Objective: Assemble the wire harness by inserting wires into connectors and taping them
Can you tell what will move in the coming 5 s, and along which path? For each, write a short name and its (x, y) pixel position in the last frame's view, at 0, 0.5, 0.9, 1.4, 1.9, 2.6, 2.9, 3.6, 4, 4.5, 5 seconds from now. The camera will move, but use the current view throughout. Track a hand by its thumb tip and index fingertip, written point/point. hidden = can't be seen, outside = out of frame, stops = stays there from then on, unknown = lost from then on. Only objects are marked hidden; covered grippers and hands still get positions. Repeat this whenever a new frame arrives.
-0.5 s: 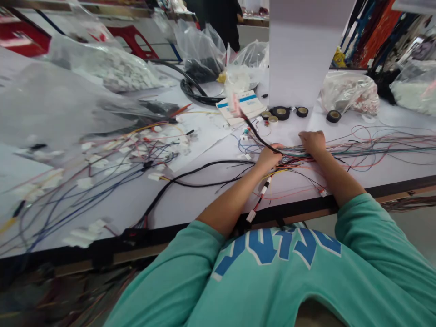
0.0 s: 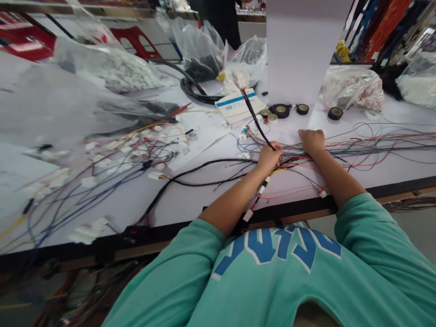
multicolored wire harness with connectors: (285, 158) (282, 159) (279, 159) (276, 161) stops
left hand: (281, 152)/(283, 151) (278, 151)/(277, 155) (273, 144)/(274, 155) (247, 152)/(246, 153) (218, 173)/(223, 174) (245, 148)/(246, 147) (250, 151)/(252, 146) (250, 160)/(250, 155) (254, 178)/(251, 175) (246, 159)/(246, 158) (246, 156)/(250, 153)
right hand: (300, 135)/(299, 135) (303, 135)/(301, 131) (281, 157)/(281, 157) (278, 160)/(275, 160) (280, 165)/(280, 167) (281, 165)/(274, 167) (283, 162)/(277, 161) (272, 156)/(268, 159) (278, 159)/(271, 160) (278, 163)/(271, 159) (280, 160)/(277, 162)

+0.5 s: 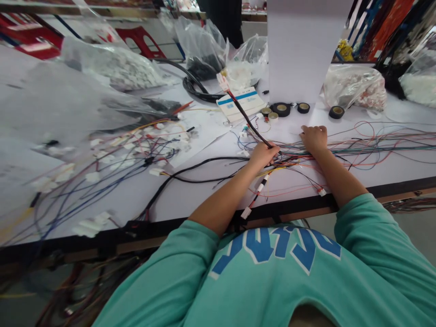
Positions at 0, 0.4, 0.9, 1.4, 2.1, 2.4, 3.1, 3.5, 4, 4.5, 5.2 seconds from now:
multicolored wire harness with connectors: (282, 157) (279, 158) (275, 159) (277, 165) (278, 164) (278, 162) stops
left hand: (278, 149)/(278, 153) (274, 143)/(274, 153) (247, 150)/(246, 151) (217, 170)/(223, 171) (245, 145)/(246, 145) (249, 148)/(252, 144) (249, 157)/(249, 152) (253, 176)/(251, 173) (246, 157)/(246, 156) (246, 154)/(250, 151) (237, 147)/(239, 146)
right hand: (303, 133)/(302, 130) (281, 155)/(281, 155) (278, 158)/(275, 159) (280, 163)/(280, 165) (280, 163)/(274, 166) (283, 161)/(277, 159) (272, 154)/(268, 157) (278, 157)/(271, 159) (278, 161)/(271, 158) (280, 159)/(277, 161) (280, 153)/(274, 155)

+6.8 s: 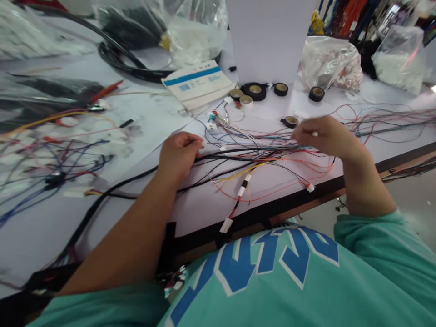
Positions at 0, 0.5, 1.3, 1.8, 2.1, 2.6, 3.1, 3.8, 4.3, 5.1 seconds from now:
multicolored wire harness with connectors: (266, 153) (267, 154) (260, 155) (263, 156) (252, 159) (261, 157) (266, 157) (259, 156) (263, 156) (264, 157)
left hand: (200, 144)/(201, 142) (201, 143)/(204, 143) (244, 168)/(241, 172) (245, 145)/(240, 157) (248, 150)/(243, 157) (215, 153)/(223, 152) (223, 224)/(238, 240) (231, 240)/(233, 239) (248, 188)/(241, 180) (203, 187)/(208, 189)
right hand: (291, 140)/(290, 145) (307, 188)/(300, 181) (268, 222)/(260, 216) (233, 213)/(227, 210) (257, 158)/(257, 142) (281, 144)/(277, 149) (324, 184)/(321, 188) (297, 163)/(297, 167) (295, 160)/(295, 162) (296, 156)/(294, 157)

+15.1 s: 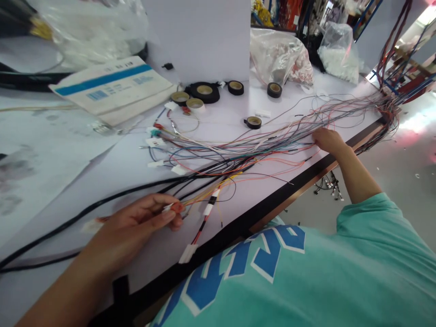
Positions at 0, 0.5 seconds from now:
right hand: (315, 140)/(311, 143) (299, 144)/(297, 147)

